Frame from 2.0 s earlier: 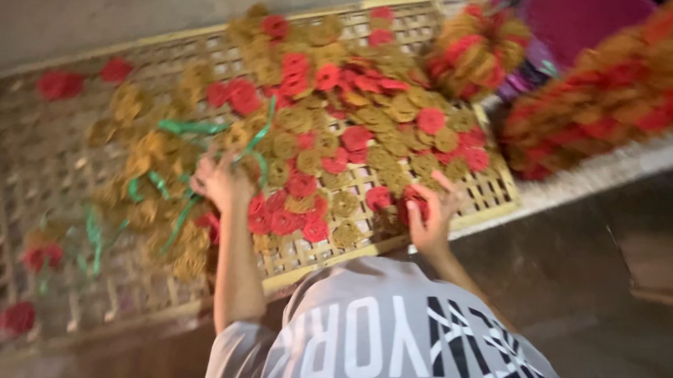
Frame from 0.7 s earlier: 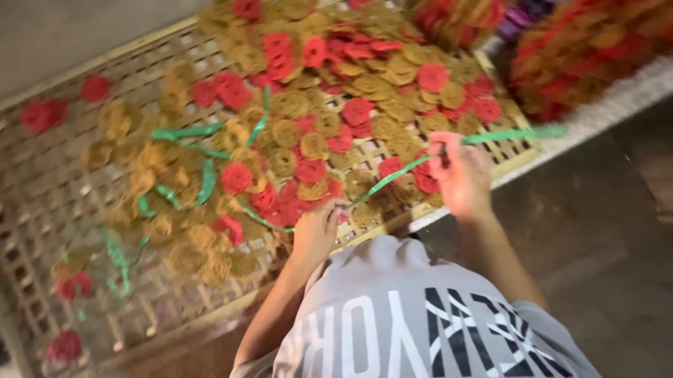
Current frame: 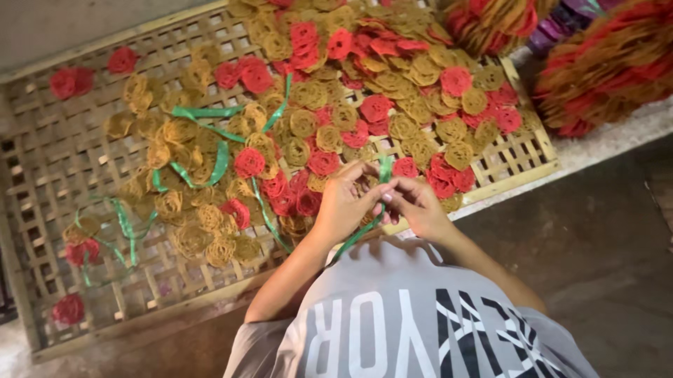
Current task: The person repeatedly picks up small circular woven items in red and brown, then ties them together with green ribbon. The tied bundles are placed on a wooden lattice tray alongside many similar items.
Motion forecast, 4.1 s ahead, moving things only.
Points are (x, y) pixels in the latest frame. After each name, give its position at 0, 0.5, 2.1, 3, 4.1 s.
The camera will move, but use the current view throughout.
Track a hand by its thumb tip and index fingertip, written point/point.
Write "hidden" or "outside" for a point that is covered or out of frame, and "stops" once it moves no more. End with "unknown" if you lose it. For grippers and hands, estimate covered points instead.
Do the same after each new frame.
green plastic ribbon: (379, 208) (392, 182) (50, 122) (355, 137) (648, 219)
left hand: (387, 189)/(382, 184) (388, 189)/(386, 184) (107, 130)/(83, 107) (243, 108)/(246, 110) (481, 183)/(491, 143)
right hand: (386, 192)/(380, 197) (397, 187)/(398, 186) unknown

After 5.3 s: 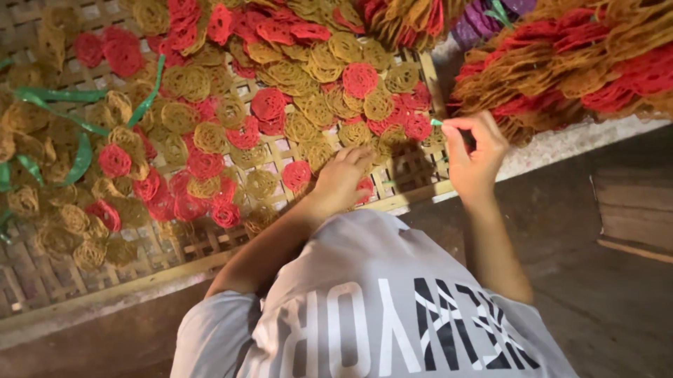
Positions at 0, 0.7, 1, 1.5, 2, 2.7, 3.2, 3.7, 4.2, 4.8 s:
green plastic ribbon: (437, 124) (456, 172) (456, 167) (457, 167) (453, 164) (454, 162) (443, 151) (429, 146) (412, 156) (438, 142)
brown woven disc: (374, 153) (347, 167) (348, 170) (342, 154) (341, 159) (348, 161) (380, 182) (379, 184) (405, 175) (422, 168)
left hand: (368, 180)/(375, 154) (331, 159)/(332, 132) (336, 165)/(335, 140) (324, 157)/(328, 139) (336, 162)/(336, 140) (338, 170)/(349, 144) (373, 181)/(379, 175) (376, 184)/(383, 173) (368, 167)/(372, 165) (396, 138)/(409, 124)
right hand: (443, 127)/(446, 126) (371, 163)/(375, 160) (376, 156)/(377, 156) (366, 156)/(370, 153) (356, 161)/(360, 158) (359, 162)/(361, 159) (389, 180)/(386, 169) (390, 183)/(399, 167) (418, 183)/(415, 178) (425, 153)/(424, 151)

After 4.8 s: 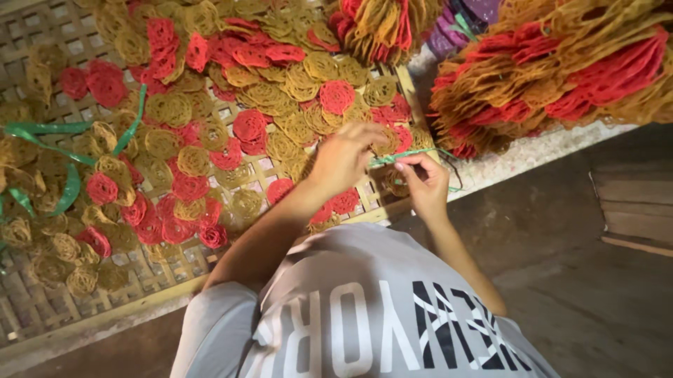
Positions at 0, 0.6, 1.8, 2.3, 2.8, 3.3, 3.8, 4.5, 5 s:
green plastic ribbon: (410, 154) (431, 151) (410, 138) (415, 142) (412, 140) (403, 142) (403, 144) (407, 142) (407, 138)
brown woven disc: (357, 118) (355, 151) (387, 155) (395, 169) hidden hidden hidden hidden hidden
brown woven disc: (386, 142) (386, 142) (386, 142) (384, 136) (370, 152) (368, 150) (367, 151) (352, 154) (346, 159)
left hand: (368, 153)/(378, 139) (339, 153)/(343, 144) (364, 154)/(369, 147) (401, 138)/(405, 115) (365, 139)/(366, 134) (356, 142)/(358, 137) (356, 145)/(357, 139) (344, 144)/(354, 137) (362, 156)/(360, 156)
right hand: (398, 166)/(397, 164) (374, 157)/(375, 153) (401, 168)/(397, 161) (413, 147)/(412, 143) (389, 156)/(388, 151) (368, 162)/(366, 170) (371, 158)/(366, 165) (376, 154)/(371, 162) (369, 166)/(370, 166)

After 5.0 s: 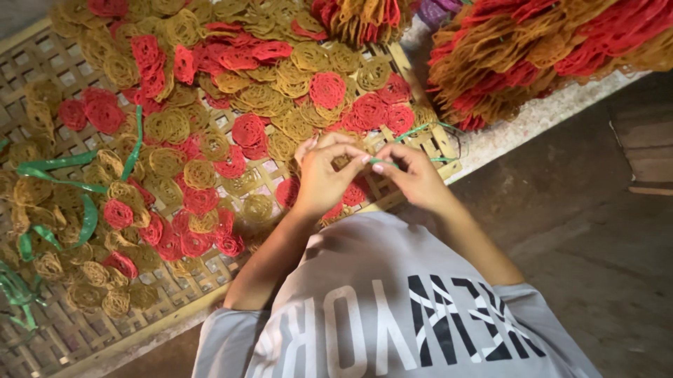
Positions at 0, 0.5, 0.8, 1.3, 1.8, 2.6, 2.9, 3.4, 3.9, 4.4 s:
green plastic ribbon: (412, 132) (408, 132) (418, 127) (413, 130) (412, 130) (410, 129) (411, 129) (412, 128) (409, 149) (395, 155)
brown woven disc: (352, 154) (351, 153) (351, 144) (351, 145) (352, 149) (352, 148) (353, 146) (357, 150) (384, 163) (395, 167)
left hand: (367, 160)/(364, 160) (362, 157)/(360, 156) (348, 153)/(351, 132) (349, 158)/(345, 130) (353, 159)/(353, 132) (353, 158)/(352, 132) (355, 158)/(353, 132) (350, 165)/(356, 135) (370, 153)/(377, 146) (384, 151)/(390, 141)
right hand: (375, 167)/(377, 166) (373, 160)/(375, 153) (373, 156)/(376, 154) (367, 156)/(370, 156) (368, 155)/(370, 155) (362, 151)/(368, 153) (363, 149)/(367, 151) (361, 154)/(372, 153) (395, 159)/(391, 149) (400, 165)/(406, 140)

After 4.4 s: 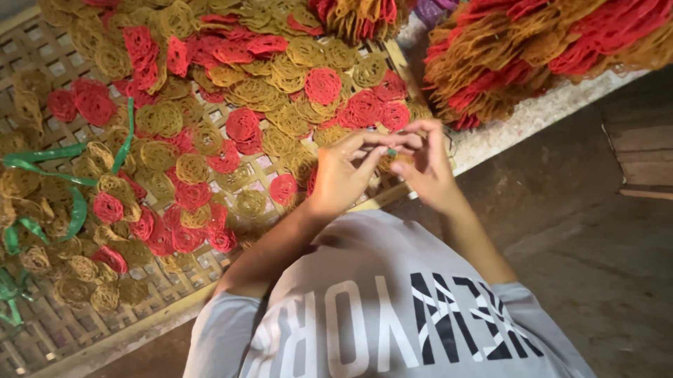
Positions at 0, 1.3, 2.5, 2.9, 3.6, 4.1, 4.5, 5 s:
green plastic ribbon: (393, 153) (411, 126) (410, 128) (410, 128) (386, 144) (392, 161) (407, 128) (408, 129)
brown woven disc: hidden (358, 146) (359, 149) (362, 149) (383, 164) (382, 164) hidden hidden
left hand: (383, 149)/(389, 139) (345, 151)/(359, 141) (349, 157)/(360, 145) (350, 152)/(357, 144) (373, 144)/(381, 134) (330, 138)/(334, 122) (331, 143)/(339, 132) (341, 149)/(347, 135)
right hand: (399, 163)/(406, 138) (366, 153)/(370, 150) (365, 152)/(370, 149) (365, 156)/(369, 130) (395, 154)/(398, 136) (390, 147)/(387, 138) (364, 153)/(363, 149) (358, 155)/(362, 152)

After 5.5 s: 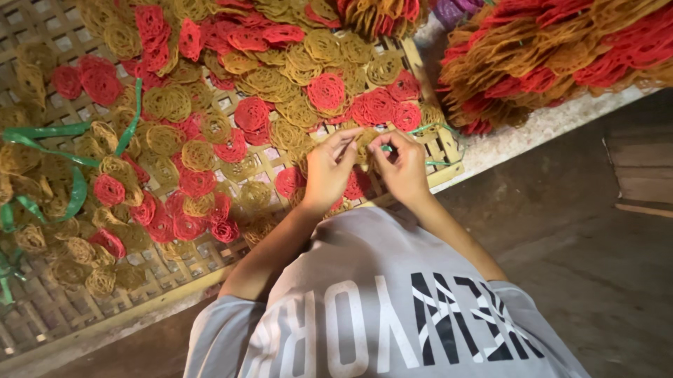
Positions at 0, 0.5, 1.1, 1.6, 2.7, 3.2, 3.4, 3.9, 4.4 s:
brown woven disc: (365, 148) (367, 145) (380, 157) (387, 166) hidden hidden hidden hidden hidden
left hand: (354, 144)/(360, 130) (358, 149)/(364, 129) (361, 148)/(369, 141) (383, 147)/(387, 137) (351, 149)/(364, 134) (355, 151)/(366, 136) stops
right hand: (376, 147)/(376, 146) (372, 144)/(375, 144) (392, 157)/(389, 148) (392, 149)/(391, 144) (373, 158)/(375, 156) stops

